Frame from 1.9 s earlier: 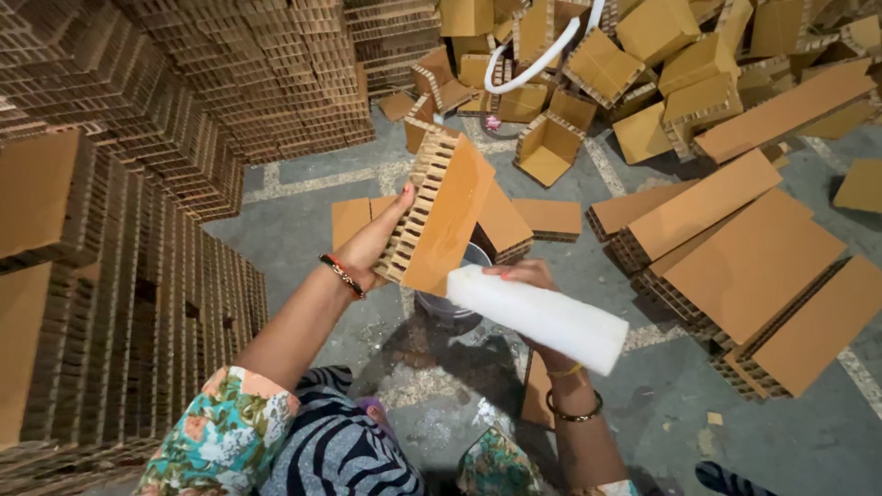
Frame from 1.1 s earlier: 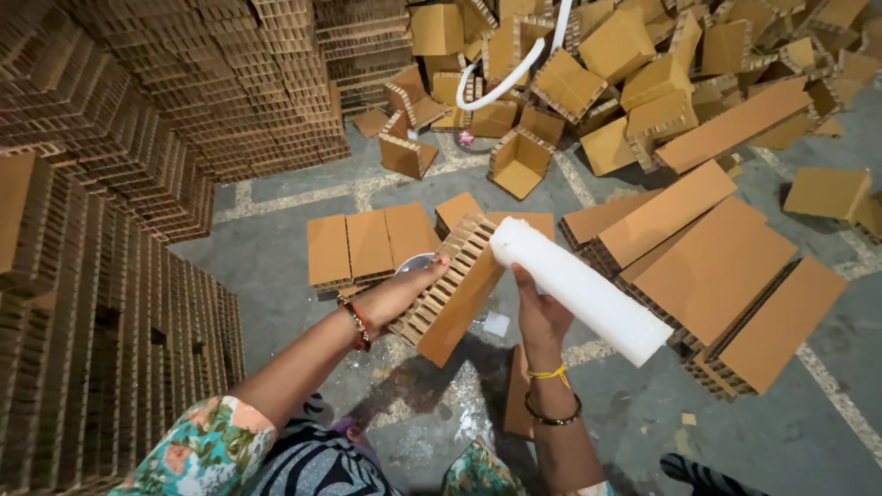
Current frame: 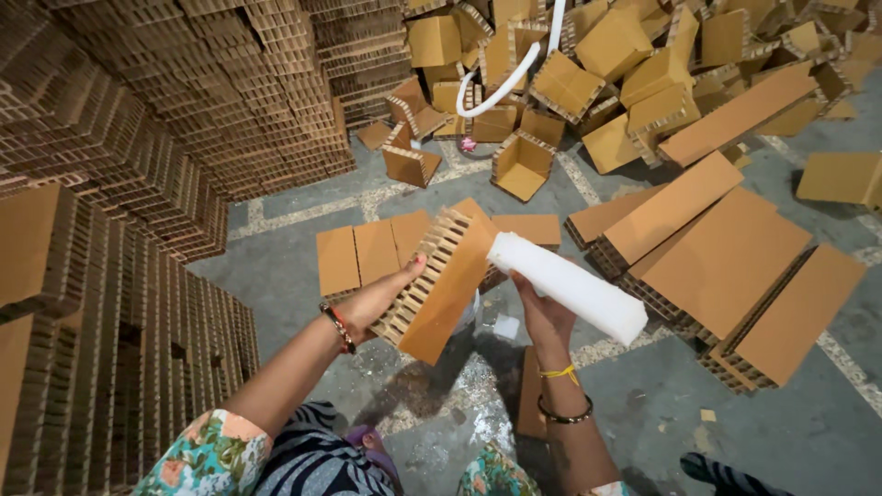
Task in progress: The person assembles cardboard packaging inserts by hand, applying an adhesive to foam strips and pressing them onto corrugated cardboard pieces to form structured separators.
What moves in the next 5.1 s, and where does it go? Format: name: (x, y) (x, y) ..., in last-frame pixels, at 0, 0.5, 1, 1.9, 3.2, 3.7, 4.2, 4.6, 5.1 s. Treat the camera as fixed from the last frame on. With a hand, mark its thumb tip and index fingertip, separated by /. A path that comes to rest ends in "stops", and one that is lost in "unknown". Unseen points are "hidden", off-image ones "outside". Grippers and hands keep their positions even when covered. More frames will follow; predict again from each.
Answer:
white foam strip: (566, 287) (554, 294) (504, 331) (792, 351) (769, 303) (602, 263) (535, 254) (497, 233) (428, 282)
short honeycomb cardboard block: (438, 281) (438, 303) (419, 259) (593, 351) (606, 344) stops
short honeycomb cardboard block: hidden hidden hidden hidden (571, 249) (387, 202) (362, 178) (280, 183) (335, 182)
left hand: (416, 262)/(439, 283) (436, 276)/(449, 299) (395, 236)/(424, 252) (555, 342)/(571, 352) (508, 307)/(513, 227) (253, 167)/(298, 151) (340, 171)/(314, 110) (252, 163)/(225, 170) (321, 152)/(282, 143)
right hand: (512, 272)/(538, 259) (492, 284)/(524, 267) (454, 318)/(467, 302) (743, 316)/(744, 313) (761, 320)/(749, 277) (607, 298)/(596, 236) (532, 278)/(523, 226) (461, 259)/(469, 245) (438, 300)/(439, 276)

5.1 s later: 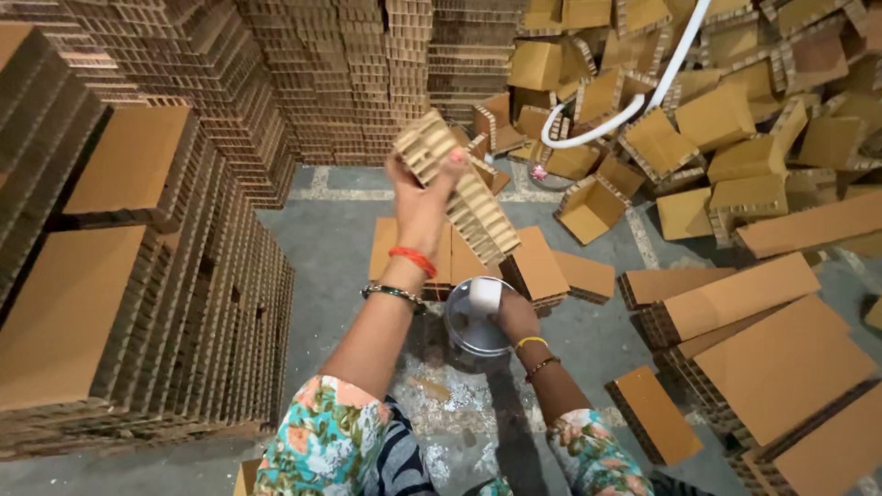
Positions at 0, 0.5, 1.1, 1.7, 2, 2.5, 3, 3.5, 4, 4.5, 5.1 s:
white foam strip: (484, 298) (519, 289) (639, 280) (684, 305) (587, 319) (593, 359) (683, 335) (733, 334) (679, 336) (610, 368) (651, 357)
short honeycomb cardboard block: (456, 186) (454, 191) (483, 234) (523, 310) (488, 253) (496, 251) (539, 312) (544, 307) (532, 296) (517, 253) (528, 287)
left hand: (458, 156)/(414, 137) (458, 160)/(414, 144) (470, 177)/(493, 187) (545, 270)/(548, 281) (504, 213)/(511, 222) (507, 205)/(516, 215) (573, 274)/(571, 283) (575, 263)/(580, 281) (559, 248)/(568, 270) (527, 203)/(539, 217) (557, 245)/(559, 252)
right hand: (489, 318)/(496, 295) (509, 319)/(526, 293) (588, 298)/(599, 276) (596, 278)/(619, 263) (515, 313)/(530, 287) (527, 337)/(554, 320) (597, 303)/(616, 287) (650, 312)/(671, 288) (596, 307)/(612, 292) (546, 329)/(569, 312) (561, 321)/(579, 299)

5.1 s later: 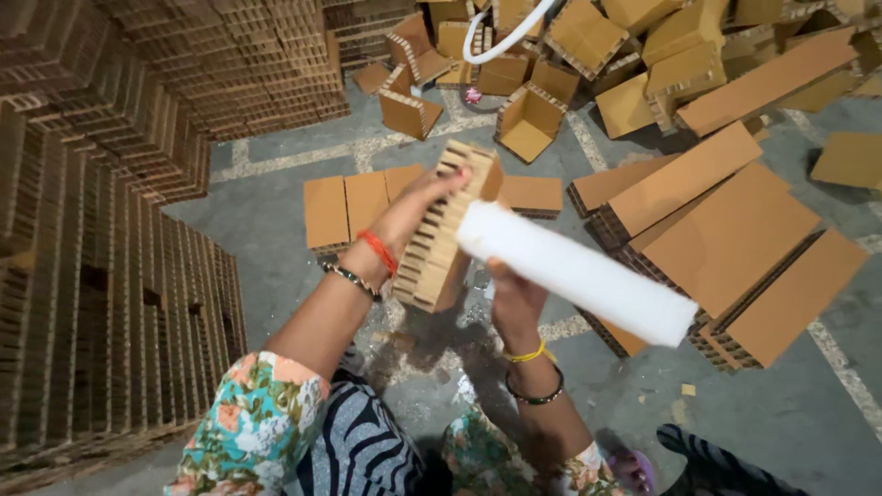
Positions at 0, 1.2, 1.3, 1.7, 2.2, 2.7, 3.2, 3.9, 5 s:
white foam strip: (576, 273) (615, 273) (603, 261) (483, 266) (477, 324) (489, 319) stops
short honeycomb cardboard block: (446, 226) (444, 266) (434, 248) (395, 174) (414, 175) (471, 189) (553, 207) (774, 304) (785, 216)
long honeycomb cardboard strip: (798, 298) (798, 298) (798, 298) (798, 298) (798, 298) (798, 298) (798, 298) (798, 298) (738, 181)
left hand: (465, 174)/(475, 181) (477, 215)/(483, 227) (460, 195)/(470, 210) (378, 117)/(399, 115) (382, 115)/(416, 114) (422, 124)/(472, 113) (475, 148)/(518, 142) (470, 292)/(484, 263) (499, 219)/(493, 204)
right hand: (489, 254)/(506, 227) (533, 234)/(572, 217) (528, 232)/(564, 216) (467, 286)/(473, 272) (470, 335)/(485, 318) (539, 242)/(485, 224) (608, 275)/(542, 223) (735, 303)/(780, 303) (757, 284)/(749, 246)

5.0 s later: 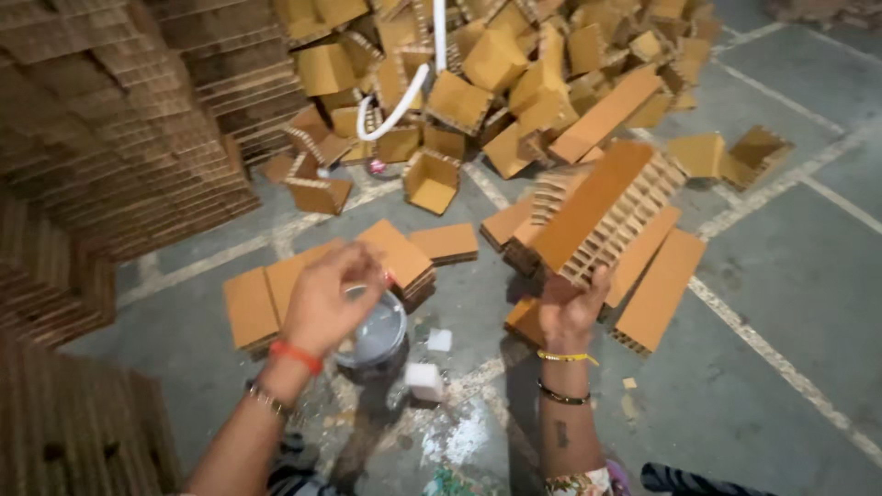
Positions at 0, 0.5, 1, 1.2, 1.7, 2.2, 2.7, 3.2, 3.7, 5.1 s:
short honeycomb cardboard block: (609, 214) (644, 222) (482, 196) (471, 246) (515, 245) (512, 226) (483, 245) (485, 254) (466, 257) (379, 288)
long honeycomb cardboard strip: (554, 200) (492, 184) (492, 184) (492, 184) (487, 207) (478, 201) (478, 201) (478, 201) (470, 197) (275, 190)
left hand: (385, 279)/(378, 268) (400, 286)/(388, 269) (437, 288)/(430, 270) (419, 286)/(414, 269) (419, 282)/(414, 269) (424, 269)/(420, 256) (404, 277)/(400, 263) (402, 273)/(396, 260) (413, 271)/(408, 261) (355, 338)/(312, 260)
right hand: (609, 270)/(598, 242) (647, 264)/(626, 238) (455, 222)/(477, 199) (453, 273)/(470, 247) (520, 264)/(521, 256) (486, 252)/(514, 230) (457, 259)/(482, 240) (459, 273)/(486, 254) (488, 281)/(463, 272) (393, 326)/(402, 265)

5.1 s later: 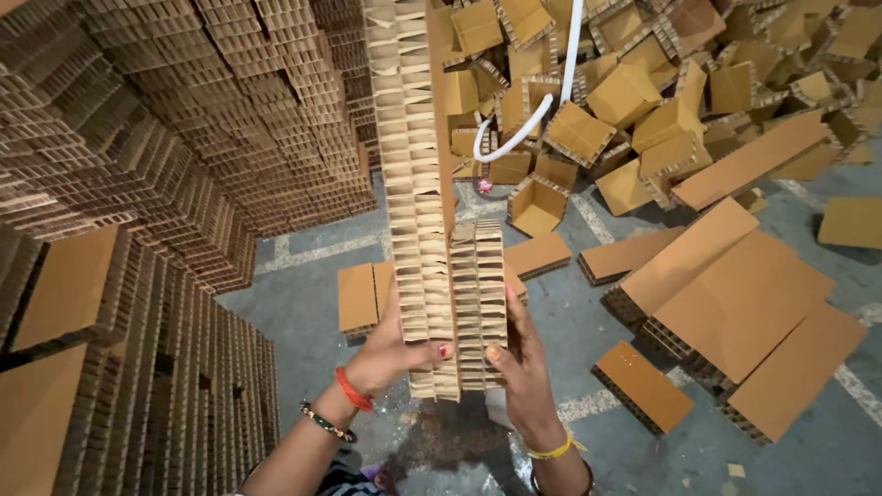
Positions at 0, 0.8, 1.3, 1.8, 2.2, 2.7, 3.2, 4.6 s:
short honeycomb cardboard block: (641, 389) (641, 389) (641, 389) (641, 389) (641, 389) (641, 389) (641, 389) (617, 366)
short honeycomb cardboard block: (478, 303) (494, 316) (499, 316) (500, 317) (493, 333) (495, 312) (397, 237) (254, 192)
long honeycomb cardboard strip: (415, 193) (438, 192) (445, 196) (448, 196) (497, 189) (623, 308) (523, 300) (409, 274)
left hand: (448, 346)/(420, 262) (465, 353)/(415, 258) (470, 351)/(416, 257) (473, 347)/(419, 255) (420, 327)/(465, 325) (483, 381)/(511, 384) (447, 338)/(466, 326) (348, 299)/(373, 271)
right hand: (485, 344)/(504, 286) (501, 351)/(514, 296) (505, 354)/(511, 300) (508, 352)/(511, 301) (605, 318)/(563, 282) (637, 339)/(580, 298) (573, 344)/(552, 320) (591, 370)/(642, 332)

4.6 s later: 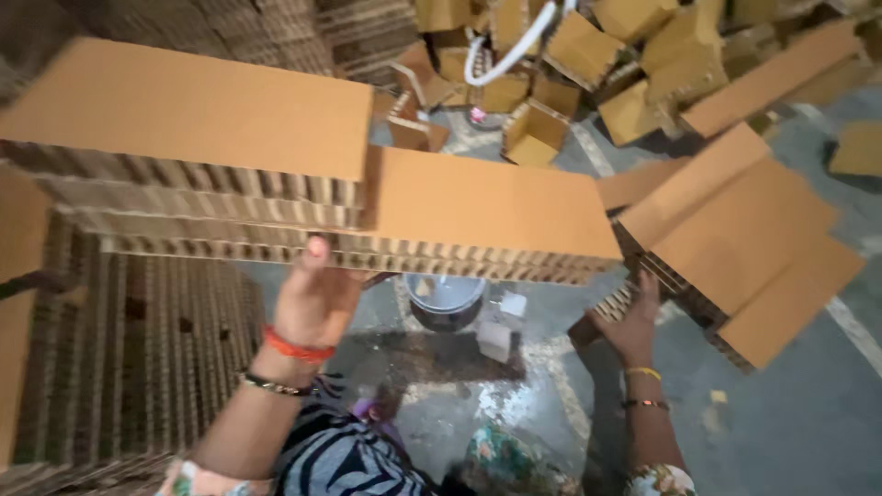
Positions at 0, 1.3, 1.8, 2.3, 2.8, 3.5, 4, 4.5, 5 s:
short honeycomb cardboard block: (615, 306) (603, 255) (299, 329) (358, 289) (350, 288) (357, 292) (355, 296) (351, 295) (355, 306)
short honeycomb cardboard block: (193, 131) (140, 134) (72, 247) (117, 267) (121, 277) (124, 260) (130, 249) (138, 243) (141, 244)
long honeycomb cardboard strip: (379, 220) (307, 251) (295, 308) (308, 321) (316, 326) (315, 325) (317, 318) (319, 308) (317, 307)
left hand: (318, 251)/(347, 219) (378, 301)/(394, 262) (407, 348)/(387, 303) (432, 351)/(399, 297) (446, 356)/(405, 297) (446, 353)/(408, 296) (446, 349)/(411, 293) (442, 340)/(408, 286) (445, 338)/(409, 287)
right hand: (588, 311)/(642, 270) (628, 293)/(593, 226) (500, 293)/(472, 200) (496, 315)/(463, 251) (502, 327)/(467, 254) (506, 334)/(469, 259) (506, 334)/(470, 258) (502, 317)/(464, 251) (499, 316)/(462, 247)

